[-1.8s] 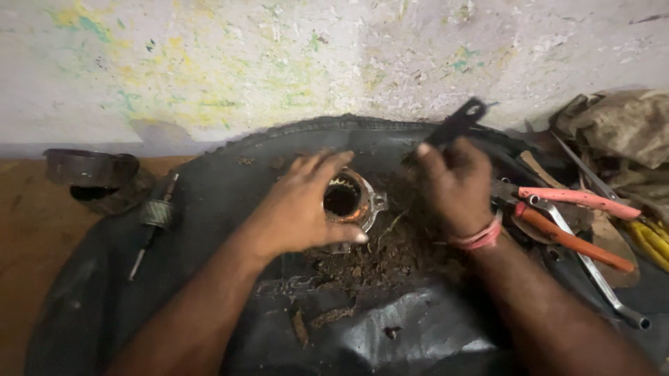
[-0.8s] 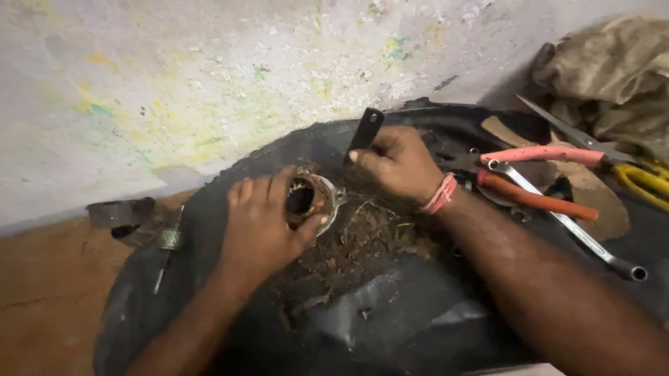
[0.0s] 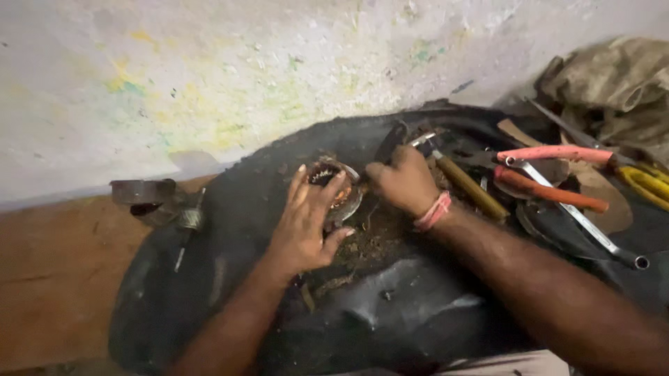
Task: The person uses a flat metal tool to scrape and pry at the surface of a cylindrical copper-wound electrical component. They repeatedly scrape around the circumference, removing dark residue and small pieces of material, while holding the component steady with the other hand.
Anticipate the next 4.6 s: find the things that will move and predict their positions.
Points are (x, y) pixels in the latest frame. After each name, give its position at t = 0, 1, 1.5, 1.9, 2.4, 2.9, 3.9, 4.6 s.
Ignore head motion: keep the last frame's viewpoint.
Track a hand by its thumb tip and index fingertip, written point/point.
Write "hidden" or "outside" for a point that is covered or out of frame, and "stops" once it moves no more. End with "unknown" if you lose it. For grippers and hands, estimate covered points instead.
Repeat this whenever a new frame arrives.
flat black scraping tool: (388, 147) (400, 146) (401, 145) (400, 148) (420, 142) (429, 125) (391, 150) (379, 200)
copper-wound motor stator: (332, 189) (341, 186) (341, 184) (339, 183) (337, 184) (327, 174) (327, 180) (344, 181)
left hand: (353, 229)/(341, 174) (366, 223)/(353, 166) (365, 222)/(351, 164) (364, 222)/(349, 165) (365, 223)/(345, 159) (347, 196)/(345, 134) (318, 212)/(309, 150) (346, 204)/(337, 145)
right hand: (372, 169)/(380, 176) (385, 164)/(386, 165) (383, 165)/(399, 176) (384, 163)/(395, 176) (404, 144)/(406, 163) (409, 131)/(408, 119) (399, 166)/(389, 131) (384, 200)/(379, 182)

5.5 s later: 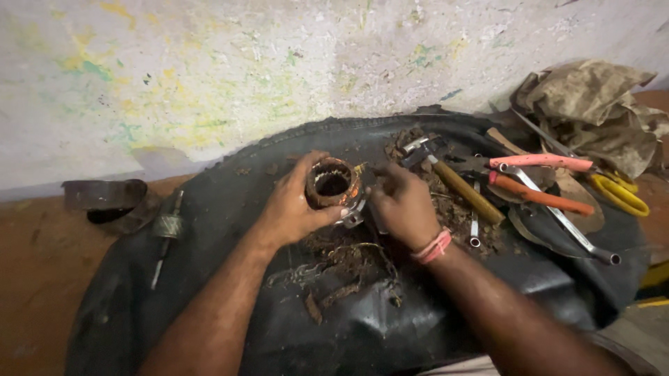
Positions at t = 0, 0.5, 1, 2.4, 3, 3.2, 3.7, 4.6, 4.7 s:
flat black scraping tool: (373, 198) (371, 190) (370, 210) (369, 180) (374, 179) (370, 186) (367, 180) (366, 186) (371, 198)
right hand: (371, 191)/(375, 171) (368, 183)/(365, 159) (374, 204)/(376, 184) (377, 179)/(367, 163) (381, 175)/(376, 156) (377, 181)/(375, 165) (370, 174)/(366, 158) (369, 181)/(369, 167) (378, 196)/(377, 180)

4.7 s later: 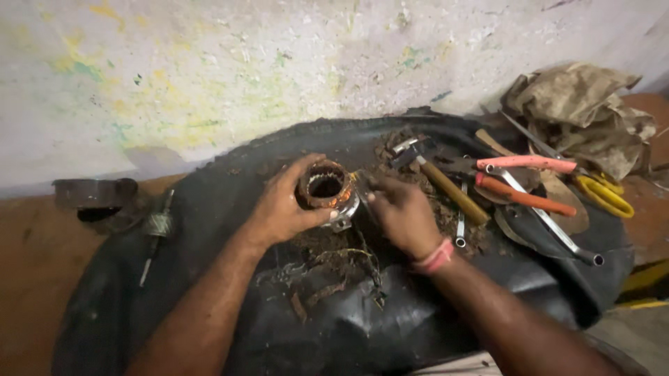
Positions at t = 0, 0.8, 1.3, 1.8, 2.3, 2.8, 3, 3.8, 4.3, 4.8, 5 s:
flat black scraping tool: (365, 200) (396, 218) (375, 236) (405, 151) (359, 162) (368, 181) (366, 164) (354, 175) (351, 181) stops
copper-wound motor stator: (327, 190) (319, 189) (315, 189) (315, 189) (316, 202) (314, 201) (314, 200) (310, 199) stops
left hand: (331, 213)/(321, 155) (320, 207)/(311, 160) (333, 229)/(332, 223) (291, 189)/(273, 144) (325, 245)/(294, 161) (322, 240)/(292, 161) (320, 238)/(291, 159) (314, 233)/(284, 157) stops
right hand: (372, 197)/(371, 181) (410, 224)/(396, 199) (369, 266)/(363, 219) (380, 159)/(381, 165) (350, 186)/(350, 187) (352, 200)/(348, 205) (349, 186)/(346, 180) (342, 193)/(339, 192) (338, 197)/(331, 186) (338, 203)/(341, 207) (336, 199)/(332, 196)

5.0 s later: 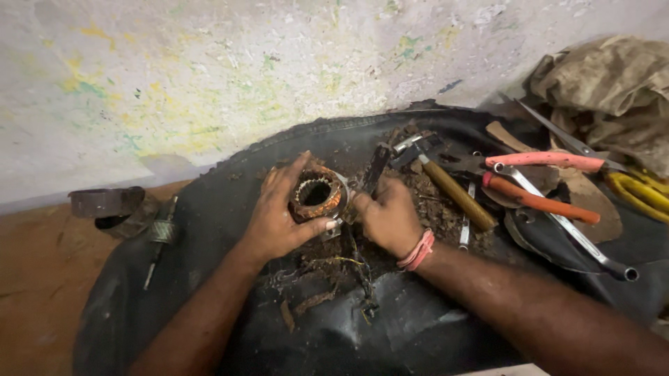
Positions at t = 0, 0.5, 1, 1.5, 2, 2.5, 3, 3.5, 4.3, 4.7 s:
flat black scraping tool: (370, 175) (358, 177) (379, 168) (382, 165) (363, 182) (370, 179) (363, 177) (360, 176) (375, 163) (373, 160)
right hand: (357, 195)/(353, 192) (342, 198)/(344, 205) (362, 185)/(365, 191) (366, 180)/(374, 192) (352, 202)/(346, 195) (354, 200)/(353, 202) (349, 194)/(344, 192) (348, 195)/(346, 195) (362, 176)/(363, 186) (356, 174)/(362, 184)

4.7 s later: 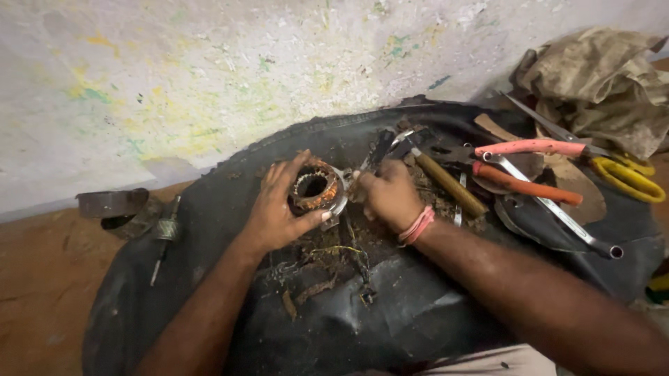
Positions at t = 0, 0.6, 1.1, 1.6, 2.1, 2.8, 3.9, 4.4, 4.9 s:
flat black scraping tool: (373, 160) (368, 161) (346, 170) (393, 130) (376, 132) (351, 167) (377, 135) (377, 148) (382, 182)
left hand: (326, 217)/(305, 151) (323, 218)/(303, 154) (318, 215)/(298, 149) (296, 222)/(286, 194) (328, 187)/(297, 159) (317, 198)/(296, 160) (340, 155)/(338, 155) (306, 207)/(276, 147) (336, 221)/(303, 161)
right hand: (357, 174)/(363, 184) (352, 178)/(349, 187) (332, 186)/(332, 192) (372, 138)/(368, 141) (354, 143)/(353, 138) (350, 143)/(347, 155) (383, 130)/(367, 127) (362, 154)/(364, 160) (363, 197)/(368, 200)

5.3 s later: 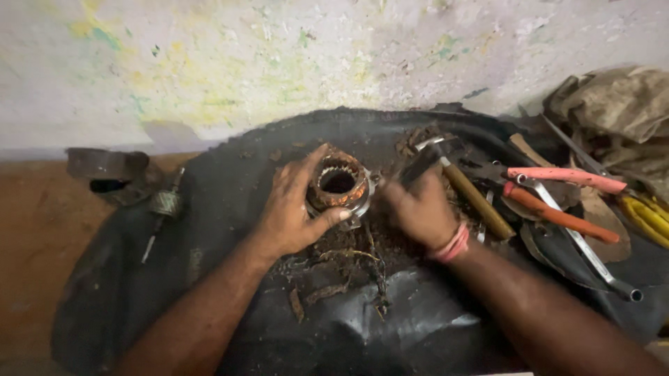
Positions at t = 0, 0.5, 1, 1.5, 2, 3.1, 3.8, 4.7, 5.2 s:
flat black scraping tool: (410, 170) (419, 156) (416, 161) (413, 159) (417, 155) (423, 153) (404, 152) (404, 155) (393, 157)
right hand: (383, 187)/(382, 195) (401, 153)/(401, 166) (393, 165)/(399, 179) (392, 161)/(400, 175) (392, 164)/(404, 187) (403, 157)/(412, 176) (384, 163)/(393, 170) (380, 168)/(400, 186) (371, 172)/(372, 185)

